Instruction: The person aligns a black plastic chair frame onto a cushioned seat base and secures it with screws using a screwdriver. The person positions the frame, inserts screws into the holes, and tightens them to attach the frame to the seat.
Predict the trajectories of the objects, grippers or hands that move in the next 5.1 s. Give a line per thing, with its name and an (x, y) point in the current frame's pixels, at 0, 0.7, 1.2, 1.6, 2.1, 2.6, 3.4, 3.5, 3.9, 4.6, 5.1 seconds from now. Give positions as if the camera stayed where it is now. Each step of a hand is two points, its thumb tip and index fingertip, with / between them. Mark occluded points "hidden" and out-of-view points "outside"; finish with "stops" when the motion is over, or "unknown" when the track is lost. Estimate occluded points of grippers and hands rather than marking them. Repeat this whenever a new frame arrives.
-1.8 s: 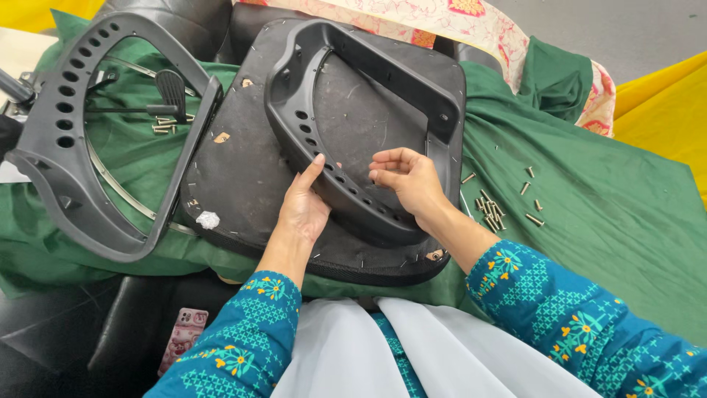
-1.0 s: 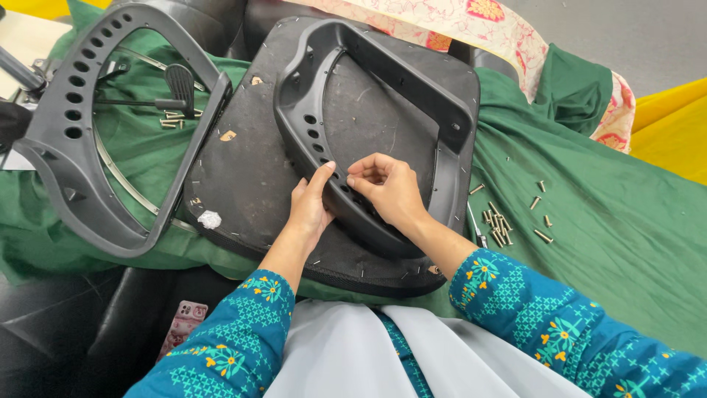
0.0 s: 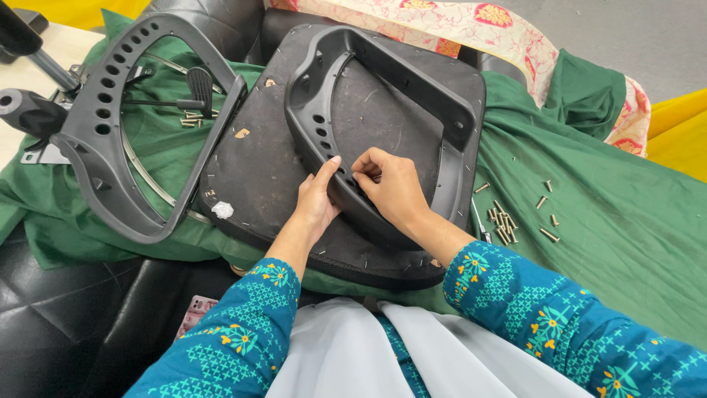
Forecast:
black-handled screwdriver: (483, 230) (483, 230) (483, 230) (483, 230) (483, 230) (483, 230) (483, 230) (483, 230) (486, 245) (521, 206) (480, 140)
left hand: (334, 158)/(338, 166) (332, 157)/(338, 166) (333, 156)/(340, 164) (333, 154)/(340, 164) (333, 154)/(342, 163) (333, 152)/(339, 160) (334, 148)/(339, 158) (337, 151)/(339, 159) (346, 167)/(336, 164) stops
right hand: (357, 173)/(358, 168) (357, 175)/(356, 167) (360, 180)/(357, 173) (360, 178)/(357, 171) (360, 180)/(354, 176) (363, 177)/(356, 173) (451, 162)/(455, 141) (482, 178)/(493, 161) (479, 229)/(490, 213) (513, 199)/(525, 186) (483, 158)/(494, 118)

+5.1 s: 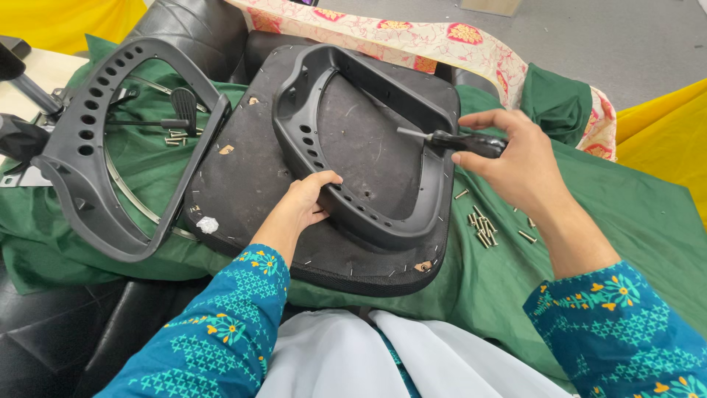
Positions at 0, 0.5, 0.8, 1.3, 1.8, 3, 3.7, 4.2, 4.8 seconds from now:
black-handled screwdriver: (453, 140) (397, 128) (382, 130) (369, 125) (364, 124) (356, 109) (352, 110) (343, 111) (339, 112)
right hand: (460, 161)/(467, 124) (407, 105)/(424, 87) (391, 103)/(409, 83) (377, 90)/(394, 72) (371, 87)/(391, 68) (364, 52)/(357, 42) (351, 43)/(338, 23) (342, 55)/(326, 29) (329, 65)/(328, 42)

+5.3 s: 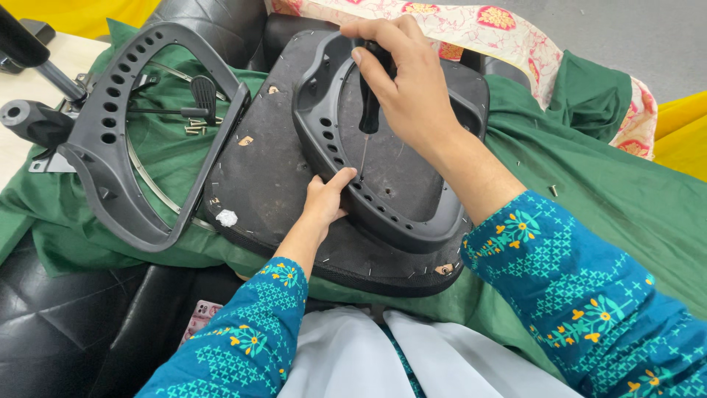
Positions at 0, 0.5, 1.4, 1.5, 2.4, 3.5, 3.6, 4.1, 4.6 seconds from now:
black-handled screwdriver: (370, 112) (368, 109) (371, 109) (370, 110) (370, 112) (368, 111) (368, 111) (388, 123) (424, 133)
right hand: (359, 54)/(350, 31) (365, 54)/(363, 22) (376, 48)/(357, 13) (370, 51)/(359, 18) (366, 57)/(358, 27) (363, 63)/(352, 28) (357, 59)/(350, 31) (376, 73)/(399, 71) (442, 100)/(461, 98)

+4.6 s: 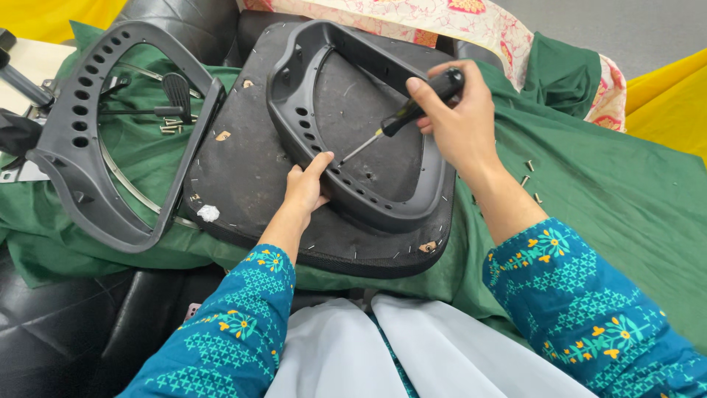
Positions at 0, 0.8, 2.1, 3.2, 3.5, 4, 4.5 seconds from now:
black plastic armrest frame: (310, 130) (313, 128) (317, 139) (311, 149) stops
black-handled screwdriver: (401, 118) (400, 155) (537, 199) (506, 149) stops
left hand: (328, 154)/(321, 163) (345, 161)/(302, 165) (297, 138)/(325, 150) (294, 149)/(318, 163) (293, 152)/(319, 165) stops
right hand: (417, 84)/(435, 81) (413, 163)/(413, 147) (520, 199)/(519, 201) (490, 156)/(499, 157) (492, 155)/(500, 156) (496, 156)/(504, 159) (496, 158)/(503, 167)

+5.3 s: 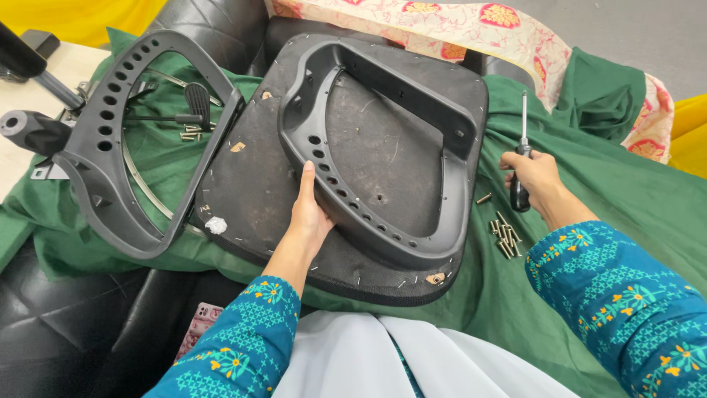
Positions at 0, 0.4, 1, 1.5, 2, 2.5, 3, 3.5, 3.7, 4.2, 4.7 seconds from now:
black plastic armrest frame: (324, 159) (332, 156) (341, 202) (336, 186) (337, 192) stops
black-handled screwdriver: (523, 153) (512, 138) (369, 180) (361, 186) (365, 184) stops
left hand: (307, 165)/(330, 174) (321, 175)/(348, 181) (322, 211)/(355, 206) (335, 204)/(350, 201) (335, 205)/(349, 209) stops
right hand: (503, 159)/(505, 161) (489, 140)/(486, 142) (347, 193)/(348, 193) (346, 199)/(349, 199) (350, 194)/(353, 194) (348, 192)/(350, 195) (350, 194)/(353, 196) (347, 195)/(349, 196) (350, 193)/(352, 192) (354, 193)/(354, 197) (353, 195)/(355, 197)

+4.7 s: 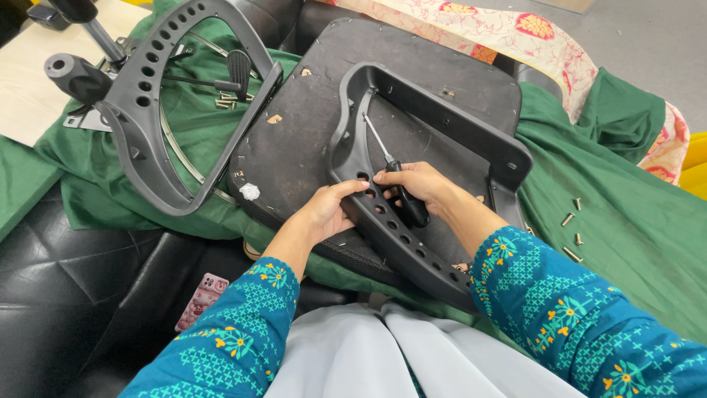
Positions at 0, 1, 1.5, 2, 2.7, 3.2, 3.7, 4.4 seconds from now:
black plastic armrest frame: (365, 172) (364, 169) (364, 170) (365, 171) (365, 171) (367, 182) (372, 186) (372, 185)
black-handled screwdriver: (394, 168) (394, 164) (393, 166) (395, 165) (394, 168) (405, 154) (431, 130) (403, 125)
left hand: (364, 183)/(371, 189) (361, 181)/(368, 183) (364, 183)/(364, 179) (365, 185)/(368, 178) (362, 183)/(365, 177) (358, 180)/(361, 177) (361, 181)/(365, 182) (360, 180)/(364, 183)
right hand: (377, 178)/(378, 181) (376, 173)/(377, 180) (376, 175)/(380, 180) (376, 176)/(379, 179) (375, 176)/(380, 183) (402, 175)/(409, 135) (430, 120)/(448, 71) (400, 111)/(417, 59)

